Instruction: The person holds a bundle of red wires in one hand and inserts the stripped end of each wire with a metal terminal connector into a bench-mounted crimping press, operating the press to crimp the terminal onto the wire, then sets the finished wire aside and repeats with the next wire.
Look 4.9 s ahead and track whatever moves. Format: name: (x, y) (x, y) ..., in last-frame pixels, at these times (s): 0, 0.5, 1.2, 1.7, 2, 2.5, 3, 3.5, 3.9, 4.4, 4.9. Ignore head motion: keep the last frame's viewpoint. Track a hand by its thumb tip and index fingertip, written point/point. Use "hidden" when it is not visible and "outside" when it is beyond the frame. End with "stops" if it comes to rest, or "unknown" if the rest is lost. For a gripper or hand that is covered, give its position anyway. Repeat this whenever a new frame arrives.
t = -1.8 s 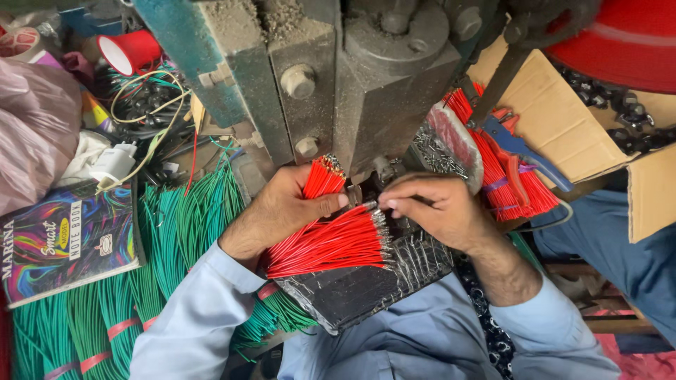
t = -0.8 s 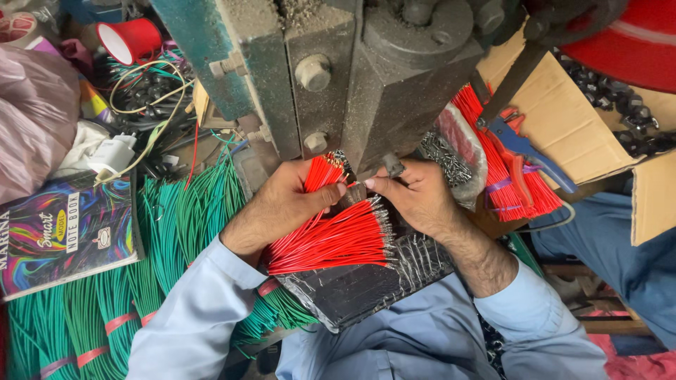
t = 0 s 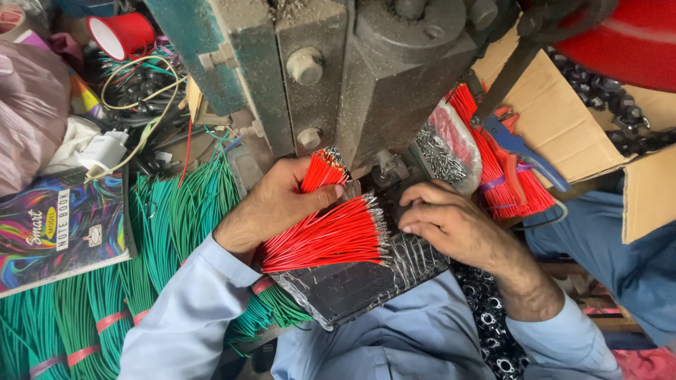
left hand: (340, 193)/(341, 190) (337, 188)/(335, 191) (341, 200)/(338, 190) (336, 191)/(334, 191) (336, 186)/(332, 192) (334, 186)/(327, 193) (341, 203)/(339, 189) stops
right hand: (409, 228)/(403, 225) (373, 181)/(373, 179) (392, 205)/(383, 198) (400, 186)/(392, 183) (374, 179)/(371, 177) (363, 180)/(359, 175) (439, 158)/(435, 144) (442, 159)/(435, 152) (424, 208)/(418, 202) (423, 198)/(414, 192) (414, 181)/(405, 177)

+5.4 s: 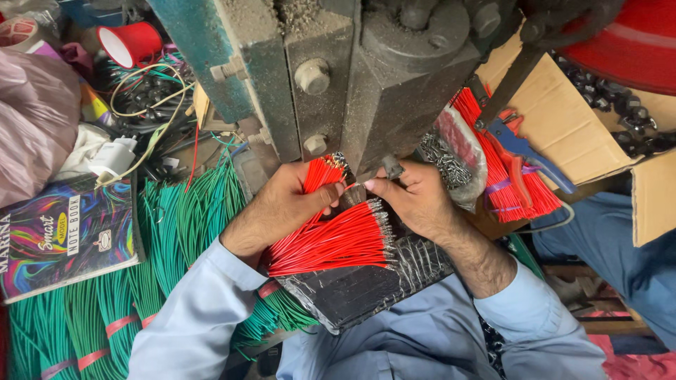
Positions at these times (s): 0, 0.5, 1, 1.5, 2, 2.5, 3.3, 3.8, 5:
left hand: (340, 190)/(341, 194) (338, 191)/(340, 191) (341, 195)/(344, 191) (341, 190)/(339, 195) (340, 190)/(336, 195) (348, 205)/(349, 189) (342, 190)/(340, 194) stops
right hand: (371, 185)/(377, 187) (367, 186)/(366, 183) (399, 203)/(401, 196) (380, 182)/(380, 179) (374, 182)/(373, 181) (410, 199)/(403, 191) (380, 184)/(380, 179) (371, 185)/(373, 185) (409, 216)/(408, 209)

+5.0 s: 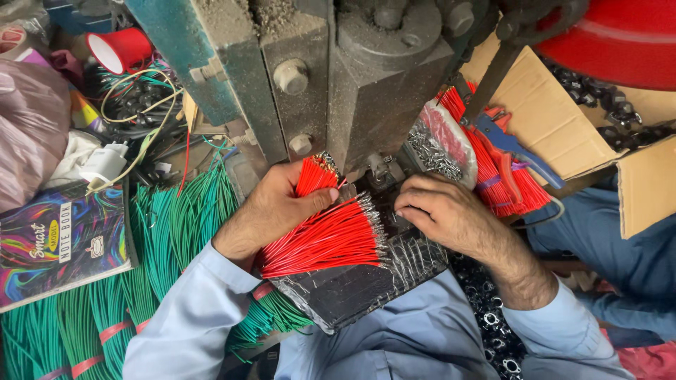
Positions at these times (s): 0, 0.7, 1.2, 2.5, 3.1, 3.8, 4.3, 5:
right hand: (402, 215)/(402, 208) (408, 187)/(399, 180) (367, 181)/(371, 183) (413, 211)/(416, 207) (364, 183)/(368, 184) (396, 200)/(386, 196) (401, 200)/(395, 188) (364, 185)/(368, 185)

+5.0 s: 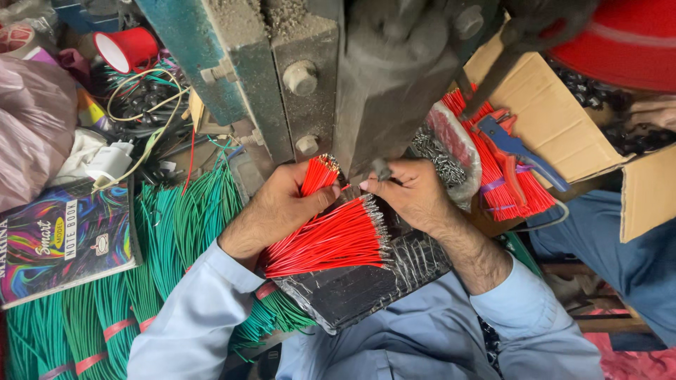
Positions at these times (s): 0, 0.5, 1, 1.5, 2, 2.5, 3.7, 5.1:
right hand: (367, 186)/(371, 185) (408, 212)/(398, 201) (420, 204)/(413, 193) (405, 185)/(395, 180) (367, 185)/(372, 188) (368, 193)/(363, 185) (368, 185)/(372, 187) (397, 209)/(395, 197)

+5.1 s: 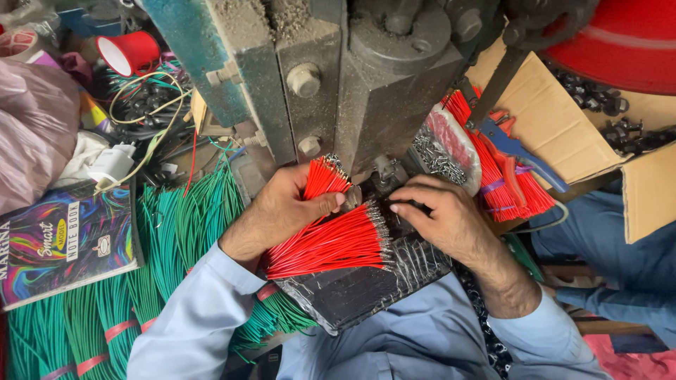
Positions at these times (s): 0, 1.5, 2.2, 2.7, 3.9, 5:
bundle of red wires: (324, 182) (321, 182) (320, 181) (328, 188) (336, 207) (325, 185)
left hand: (341, 199)/(342, 195) (337, 195)/(337, 198) (335, 196)/(333, 196) (339, 211)/(343, 192) (349, 231)/(342, 216) (344, 205)/(348, 196)
right hand: (397, 210)/(396, 198) (368, 187)/(371, 191) (365, 187)/(366, 186) (433, 166)/(429, 155) (442, 169)/(434, 165) (413, 212)/(408, 202)

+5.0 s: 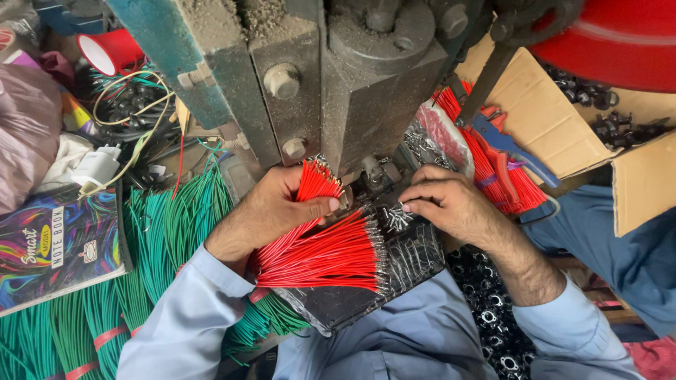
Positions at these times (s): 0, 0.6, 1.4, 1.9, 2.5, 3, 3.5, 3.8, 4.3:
right hand: (407, 209)/(402, 200) (385, 179)/(375, 173) (358, 186)/(364, 190) (386, 197)/(378, 190) (406, 204)/(404, 195) (398, 176)/(391, 171) (370, 181)/(368, 182) (361, 186)/(363, 191) (359, 185)/(363, 186)

